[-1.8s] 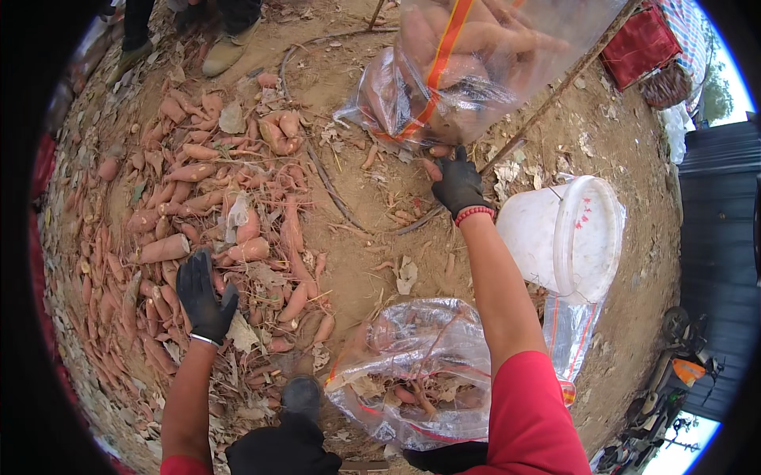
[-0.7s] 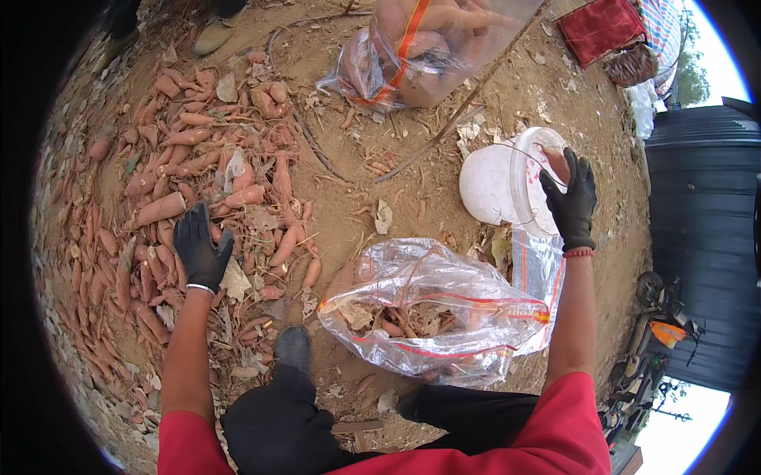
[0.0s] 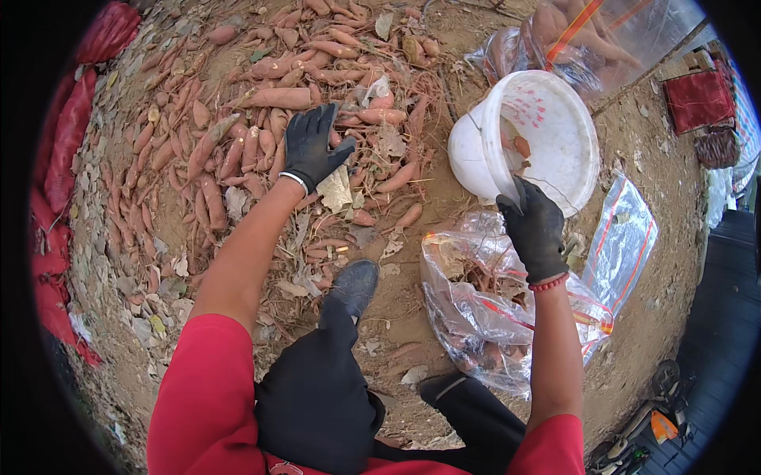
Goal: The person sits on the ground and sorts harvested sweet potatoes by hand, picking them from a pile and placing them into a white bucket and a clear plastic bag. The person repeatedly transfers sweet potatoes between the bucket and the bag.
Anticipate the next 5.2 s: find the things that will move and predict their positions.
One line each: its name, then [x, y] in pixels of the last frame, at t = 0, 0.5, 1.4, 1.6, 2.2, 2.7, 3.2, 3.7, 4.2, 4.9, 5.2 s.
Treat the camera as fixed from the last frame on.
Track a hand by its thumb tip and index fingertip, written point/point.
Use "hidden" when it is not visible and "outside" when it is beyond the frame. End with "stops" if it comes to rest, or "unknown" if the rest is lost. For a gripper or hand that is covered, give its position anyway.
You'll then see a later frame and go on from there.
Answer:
thick sweet potato with a cut end: [380, 116] [382, 124] [384, 252] [413, 223] hidden hidden hidden hidden hidden hidden hidden
small slender sweet potato: [409, 216] [409, 216] [429, 240] [515, 220] [527, 148] hidden hidden hidden hidden hidden hidden
clump of dry leaves and roots: [390, 145] [390, 145] [390, 145] [390, 145] [378, 170] [267, 264] [250, 318] hidden hidden hidden hidden
clump of dry leaves and stems: [335, 190] [335, 190] [335, 190] [335, 190] [335, 190] [335, 190] [335, 190] [298, 259] [268, 343] hidden hidden
stubby sweet potato with a root tail: hidden hidden hidden hidden [409, 216] [409, 217] [490, 169] hidden hidden hidden hidden
small tapered sweet potato: hidden hidden hidden hidden hidden hidden [388, 221] [388, 221] [388, 221] [412, 219] [420, 219]
left hand: [348, 141]/[333, 104] [373, 142]/[378, 116] [375, 306]/[395, 241] [349, 226]/[359, 171] [378, 197]/[398, 144] [265, 269]/[262, 259] [254, 336]/[255, 325] [302, 280]/[297, 245] [272, 365]/[275, 358] [277, 337]/[268, 312] [298, 294]/[293, 260]
right hand: [503, 200]/[513, 175] [404, 237]/[400, 206] [404, 265]/[408, 232] [508, 236]/[492, 186] [414, 210]/[419, 186] [430, 221]/[417, 200] [513, 172]/[525, 137] [402, 210]/[409, 167] [420, 211]/[434, 194] [418, 221]/[413, 208] [436, 224]/[433, 207]

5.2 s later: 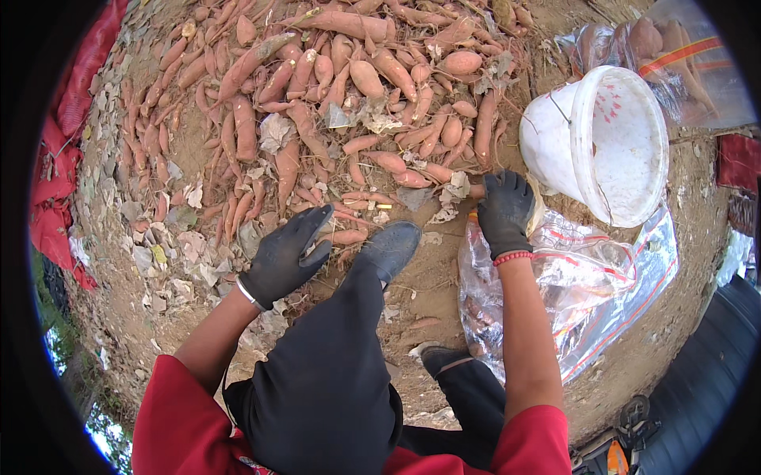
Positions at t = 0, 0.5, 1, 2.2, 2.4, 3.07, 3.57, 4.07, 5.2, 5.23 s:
small tapered sweet potato: [478, 190] [505, 139] [588, 146] hidden hidden hidden hidden hidden hidden hidden
bunch of sweet potatoes with a long one: [452, 133] [452, 133] [434, 135] [610, 192] [701, 161] hidden hidden hidden hidden hidden
handful of tapered sweet potatoes: hidden hidden hidden hidden hidden [372, 178] [350, 174] [637, 190] [587, 138] [587, 138]
oval sweet potato: [366, 80] [366, 80] [366, 80] [366, 80] [366, 80] [366, 80] [366, 80] [366, 80] [394, 73] [399, 61]
left hand: [325, 248]/[326, 208] [387, 155]/[388, 123] [406, 150]/[392, 99] [545, 236]/[575, 117] [656, 157]/[679, 98] [377, 194]/[361, 138] [354, 203]/[344, 168] [627, 264]/[628, 162] [377, 88]/[409, 54] [385, 79]/[410, 42]
right hand: [488, 198]/[490, 180] [502, 153]/[515, 145] [444, 130]/[443, 130] [571, 252]/[594, 208] [674, 203]/[689, 174] [416, 221]/[438, 194] [390, 190]/[399, 168] [650, 227]/[671, 200] [474, 155]/[492, 141] [475, 155]/[491, 141]

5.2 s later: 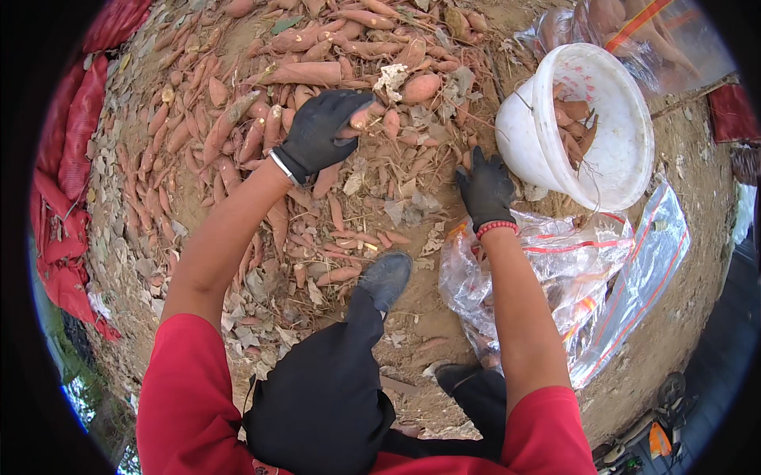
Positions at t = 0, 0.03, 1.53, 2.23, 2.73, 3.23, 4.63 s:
oval sweet potato: [363, 115] [362, 104] [594, 155] [562, 139] hidden hidden hidden
handful of sweet potatoes with a plump pink one: [421, 88] [421, 88] hidden [427, 86] [412, 89] [391, 133] hidden
left hand: [352, 132]/[373, 94] [354, 123]/[369, 84] [450, 112]/[470, 73] [394, 132]/[408, 87] [401, 110]/[387, 82] [395, 152]/[396, 120] [287, 316]/[289, 278]
right hand: [463, 175]/[478, 158] [464, 175]/[478, 159] [644, 178]/[641, 163] [420, 247]/[445, 186] [422, 97]/[432, 78] [406, 156]/[413, 121] [428, 199]/[418, 163]

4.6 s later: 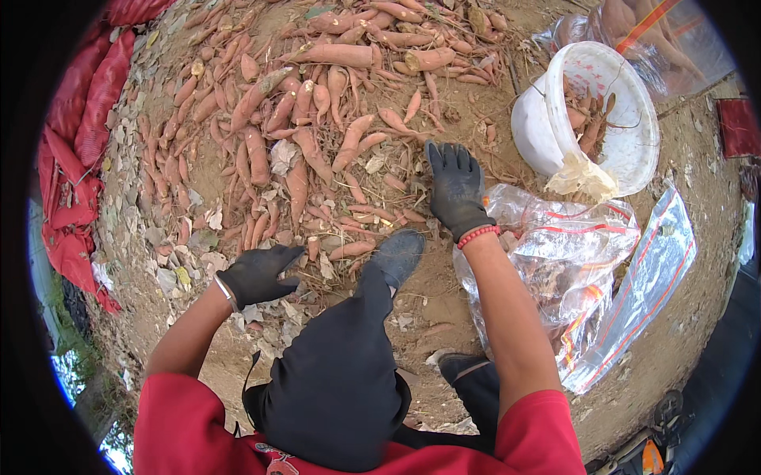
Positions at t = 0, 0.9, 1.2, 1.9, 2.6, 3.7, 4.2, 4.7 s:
small tan sweet potato: hidden [458, 137] [489, 138] hidden hidden hidden hidden hidden
bunch of thin sweet potatoes with a long root: [369, 133] [399, 119] [416, 126] [387, 124] [366, 68] [595, 115] stops
small curved sweet potato piece: hidden hidden hidden hidden hidden [462, 177] [663, 138] hidden
tan elongated sweet potato: [313, 154] [313, 154] [313, 154] [313, 154] [313, 154] [313, 154] [313, 154] [418, 174]
left hand: [294, 287]/[299, 250] [390, 127]/[407, 92] [410, 134]/[427, 106] [397, 133]/[389, 99] [381, 108]/[392, 40] [318, 191]/[318, 176] [305, 184]/[309, 152] [384, 180]/[378, 137]
right hand: [440, 181]/[432, 145] [460, 154]/[467, 148] [479, 149]/[486, 136] [463, 171]/[469, 125] [527, 130]/[556, 93] [460, 187]/[480, 162] [671, 175]/[709, 161] [415, 213]/[434, 176]

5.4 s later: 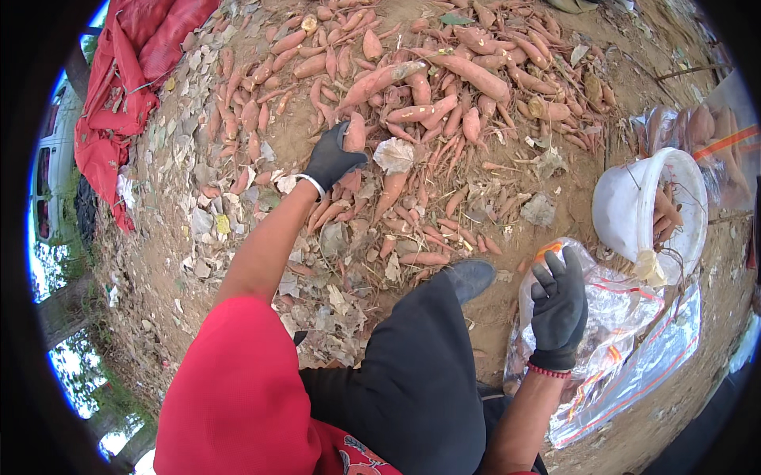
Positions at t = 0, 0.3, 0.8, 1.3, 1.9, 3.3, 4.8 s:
clear plastic bag with orange stripes: [594, 327] [594, 327] [594, 327] [577, 343] [570, 353] [575, 351] [579, 351]
large forked sweet potato: [354, 134] [432, 171] [664, 222] [664, 222] [664, 222] hidden hidden
long curved sweet potato: [379, 82] [379, 82] [379, 82] [400, 74] [349, 93] [674, 198] hidden
long thick tapered sweet potato: [473, 75] [473, 75] [473, 75] [473, 75] [473, 75] [488, 82] [676, 119]
left hand: [365, 155]/[352, 124] [428, 146]/[463, 123] [506, 88]/[487, 55] [406, 101]/[390, 63] [354, 105]/[371, 100] [467, 82]/[509, 45] [691, 180]/[685, 160]
right hand: [579, 271]/[568, 250] [516, 284]/[514, 267] [525, 285]/[529, 271] [566, 320]/[575, 289] [510, 417]/[532, 392] [489, 418]/[508, 397] [490, 418]/[509, 395]

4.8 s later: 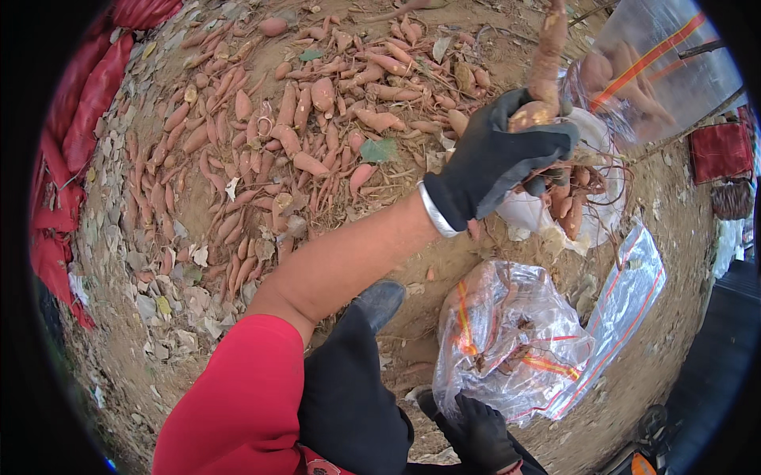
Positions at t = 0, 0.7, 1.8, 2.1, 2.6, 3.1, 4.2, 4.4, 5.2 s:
clear plastic bag with orange stripes: [511, 341] [519, 338] [529, 339] [525, 343] [510, 341] [505, 333] [514, 341] [506, 346] [491, 343]
long thick tapered sweet potato: [541, 77] [579, 187] [579, 187] [579, 187] [579, 187] [579, 187] hidden hidden hidden
long pink sweet potato: [473, 226] [461, 210] [609, 136] [571, 172] stops
short chunky sweet potato: [322, 94] [322, 94] [322, 94] [322, 94] [322, 94] [318, 97] [554, 182] stops
tapered sweet potato with a broken top: hidden hidden hidden hidden hidden hidden [290, 217] [290, 217] [270, 205]
left hand: [559, 139]/[555, 118] [458, 188]/[468, 185] [600, 193]/[598, 141] [423, 132]/[417, 109] [387, 138]/[381, 103] [345, 100]/[331, 94] [513, 172]/[525, 146] [284, 150]/[287, 131] [285, 186]/[275, 165]
right hand: [449, 424]/[461, 398] [451, 425]/[464, 398] [462, 422]/[474, 396] [460, 427]/[475, 401] [459, 424]/[480, 396] [460, 418]/[476, 390] [458, 425]/[473, 399] [461, 428]/[477, 402] [450, 420]/[466, 396]

